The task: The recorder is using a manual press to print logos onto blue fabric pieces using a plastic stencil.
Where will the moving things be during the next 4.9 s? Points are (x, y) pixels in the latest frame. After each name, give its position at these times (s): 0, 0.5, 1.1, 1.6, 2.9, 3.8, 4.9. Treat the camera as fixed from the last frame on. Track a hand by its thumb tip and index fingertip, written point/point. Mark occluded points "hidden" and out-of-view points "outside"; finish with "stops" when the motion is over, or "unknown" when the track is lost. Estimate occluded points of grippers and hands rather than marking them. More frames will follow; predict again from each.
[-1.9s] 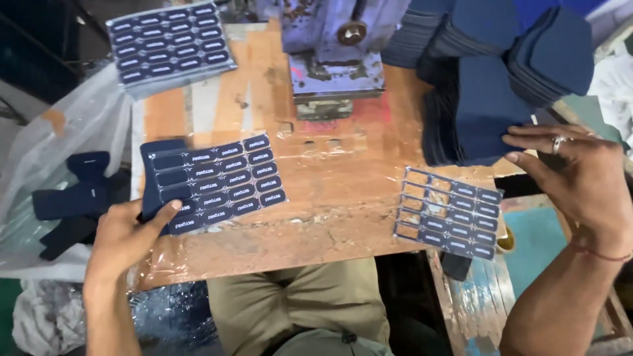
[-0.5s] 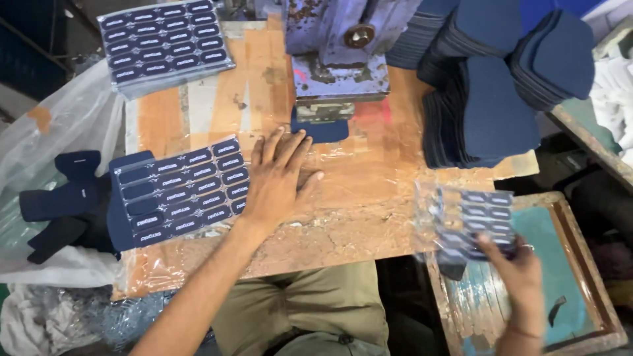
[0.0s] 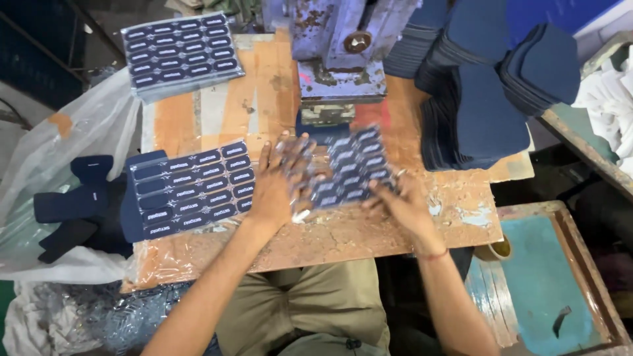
plastic sheet of navy logo labels: (193, 191) (193, 191) (193, 191) (193, 191) (359, 348) (459, 193) (444, 209)
plastic sheet of navy logo labels, with more empty slots: (338, 173) (336, 124) (338, 121) (334, 116) (334, 116) (334, 116) (170, 190)
navy fabric piece: (146, 196) (146, 196) (146, 196) (146, 196) (301, 205) hidden hidden
navy fabric piece: (324, 132) (321, 132) (324, 129) (316, 122) (316, 122) (316, 122) (142, 186)
navy fabric piece: (491, 114) (491, 114) (491, 114) (491, 114) (491, 114) hidden (324, 160)
left hand: (319, 185)/(319, 154) (321, 175)/(308, 143) (321, 176)/(308, 144) (252, 182)/(214, 142) (316, 171)/(301, 192) (337, 122)/(304, 96) (229, 202)/(176, 155)
right hand: (375, 182)/(370, 177) (365, 129)/(367, 120) (363, 129)/(365, 120) (376, 170)/(381, 148) (370, 324)/(357, 312) (468, 201)/(486, 188) (326, 232)/(339, 186)

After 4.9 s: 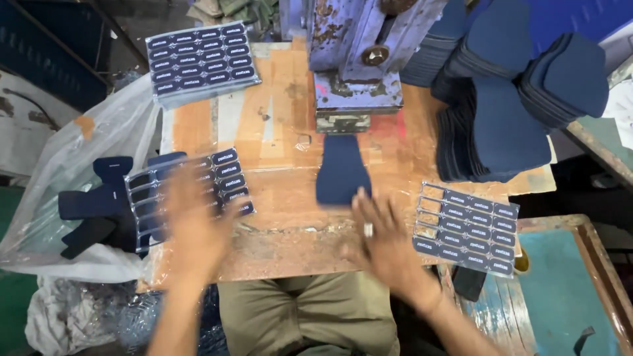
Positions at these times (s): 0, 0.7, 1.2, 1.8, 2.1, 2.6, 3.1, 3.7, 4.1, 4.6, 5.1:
plastic sheet of navy logo labels: (466, 228) (466, 228) (399, 197) (370, 127) (376, 122) (382, 123) (387, 116) (381, 123) stops
plastic sheet of navy logo labels, with more empty slots: (190, 198) (198, 198) (198, 198) (198, 198) (198, 198) (198, 198) (198, 198) (205, 231) (326, 210) (425, 255) (434, 197)
navy fabric piece: (163, 193) (175, 195) (175, 195) (175, 195) (175, 195) (175, 195) (175, 195) (186, 227) (320, 203) (313, 189) hidden
navy fabric piece: (342, 170) (341, 141) (346, 139) (344, 145) (343, 142) (345, 142) (348, 142) (339, 141) stops
left hand: (246, 209)/(197, 162) (342, 186)/(328, 151) (336, 191)/(330, 152) (339, 183)/(325, 149) (340, 182)/(328, 149) (343, 183)/(329, 147) (343, 186)/(331, 148) (223, 255)/(198, 226) (306, 174)/(292, 168) (354, 211)/(352, 187) (288, 164)/(273, 157)
right hand: (343, 244)/(357, 197) (412, 227)/(459, 190) (426, 222)/(430, 205) (401, 116)/(408, 104) (403, 114)/(407, 103) (402, 116)/(410, 105) (404, 115)/(413, 100) (365, 260)/(382, 205) (363, 198)/(346, 180) (443, 247)/(442, 239) (469, 210)/(481, 204)

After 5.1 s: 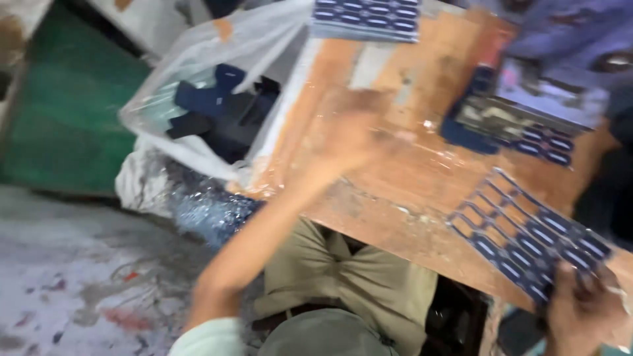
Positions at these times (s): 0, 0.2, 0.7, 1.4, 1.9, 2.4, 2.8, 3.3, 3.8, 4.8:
plastic sheet of navy logo labels: (534, 136) (534, 136) (410, 136) (322, 132) stops
plastic sheet of navy logo labels, with more empty slots: (524, 237) (568, 255) (577, 287) (577, 287) (577, 287) (601, 332) (437, 186) (459, 160) (469, 172) (476, 124)
navy fabric piece: (467, 127) (467, 127) (376, 135) (291, 139) stops
navy fabric piece: outside outside outside (444, 183) (466, 140) (463, 141) (466, 138) (461, 128) (465, 135) (473, 142)
left hand: (396, 140)/(382, 127) (474, 129)/(443, 103) (355, 159)/(353, 148) (329, 160)/(308, 104) (436, 182)/(444, 144) (441, 182)/(445, 142) (428, 189)/(445, 162) (436, 178)/(436, 145) (432, 192)/(439, 144) (440, 178)/(441, 135)
right hand: (563, 270)/(581, 269) (600, 291)/(623, 287) outside (421, 251)/(458, 213) (444, 183)/(471, 154) outside (487, 212)/(490, 194) (505, 167)/(505, 156) (504, 196)/(508, 177) (518, 137)/(529, 122)

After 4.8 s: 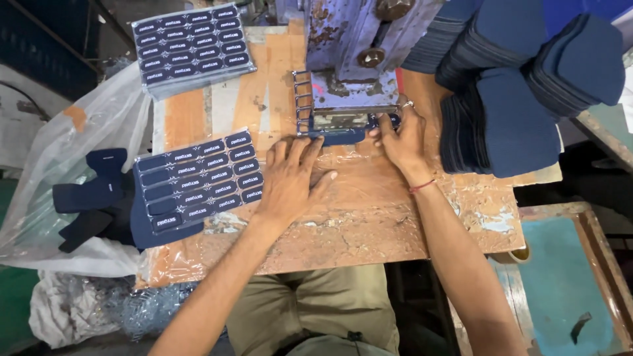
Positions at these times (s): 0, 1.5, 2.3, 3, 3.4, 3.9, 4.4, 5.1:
plastic sheet of navy logo labels: (201, 181) (264, 265) (390, 331) (471, 195) (472, 218) (472, 218) (472, 218) (497, 229)
plastic sheet of navy logo labels, with more empty slots: (346, 114) (354, 112) (354, 112) (354, 112) (342, 110) (183, 186) stops
navy fabric piece: (164, 205) (248, 290) (337, 205) hidden hidden hidden hidden hidden
navy fabric piece: (338, 136) (344, 133) (344, 133) (344, 133) (328, 133) (177, 204) (174, 209) (174, 209)
navy fabric piece: (517, 123) (517, 123) (517, 123) (517, 123) (517, 123) (479, 149) (342, 135) (341, 132)
left hand: (332, 176)/(316, 138) (259, 295)/(231, 270) (352, 184)/(332, 194) (347, 130)/(311, 113) (310, 132)/(291, 132) (161, 233)/(125, 223) (334, 180)/(322, 140) (337, 179)/(324, 144)
right hand: (381, 112)/(384, 97) (351, 262)/(371, 187) (433, 308)/(424, 300) (497, 212)/(508, 206) (501, 179)/(541, 131) (467, 209)/(458, 190) (352, 175)/(357, 139) (514, 228)/(538, 222)

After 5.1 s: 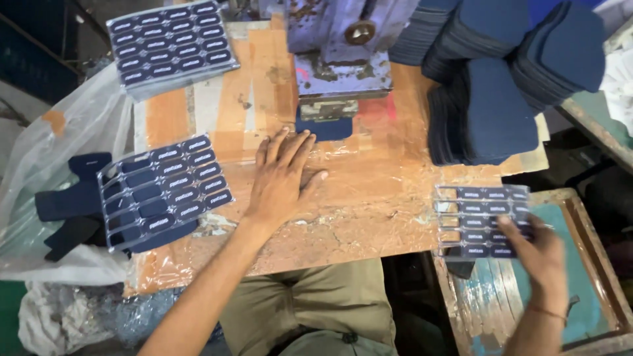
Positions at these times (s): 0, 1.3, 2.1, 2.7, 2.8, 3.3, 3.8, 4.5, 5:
plastic sheet of navy logo labels: (483, 222) (342, 146) (342, 142) (348, 142) (348, 142) (348, 142) (348, 142) (348, 142) (254, 197)
plastic sheet of navy logo labels, with more empty slots: (166, 192) (166, 192) (166, 192) (138, 213) (165, 236) (319, 191) (449, 215) (463, 187) (453, 206)
navy fabric piece: (153, 215) (153, 215) (153, 215) (119, 239) (148, 250) (305, 187) (306, 178) hidden hidden
navy fabric piece: (325, 128) (327, 132) (327, 126) (331, 131) (331, 131) (331, 131) (331, 131) (331, 131) (212, 145)
left hand: (323, 176)/(309, 140) (311, 175)/(308, 134) (313, 172)/(309, 132) (148, 244)/(114, 226) (182, 266)/(151, 238) (301, 163)/(286, 175) (346, 213)/(345, 195) (340, 118)/(309, 89) (221, 188)/(218, 185)
right hand: (499, 221)/(523, 214) (383, 142)/(390, 121) (385, 140)/(391, 118) (393, 219)/(398, 198) (360, 238)/(367, 198) (348, 186)/(332, 169) (442, 225)/(442, 219) (483, 197)/(497, 184) (509, 163)/(515, 132)

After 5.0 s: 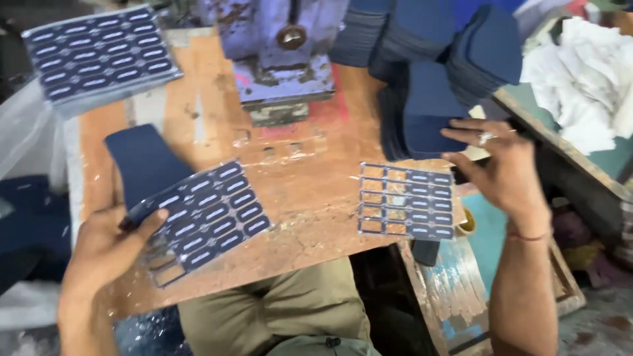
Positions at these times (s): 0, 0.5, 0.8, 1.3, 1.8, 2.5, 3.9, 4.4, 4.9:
plastic sheet of navy logo labels: (203, 220) (132, 243) stops
plastic sheet of navy logo labels, with more empty slots: (405, 202) (405, 202) (405, 202) (405, 202) (405, 202) (274, 158) (268, 154) (262, 153) (262, 153)
navy fabric piece: (150, 170) (101, 197) stops
navy fabric piece: (435, 109) (293, 200) (273, 138) stops
left hand: (168, 214)/(165, 211) (116, 230)/(70, 210) (263, 184)/(240, 143) (275, 181)/(261, 147) (275, 182)/(260, 150) (264, 191)/(258, 155) (254, 202)/(255, 178) unknown
right hand: (447, 159)/(448, 129) (315, 265)/(313, 232) (286, 185)/(292, 142) (282, 174)/(288, 144) (367, 202)/(389, 177) (316, 154)/(319, 129) (312, 162)/(315, 150) (342, 197)/(345, 183) (347, 201)/(350, 191)

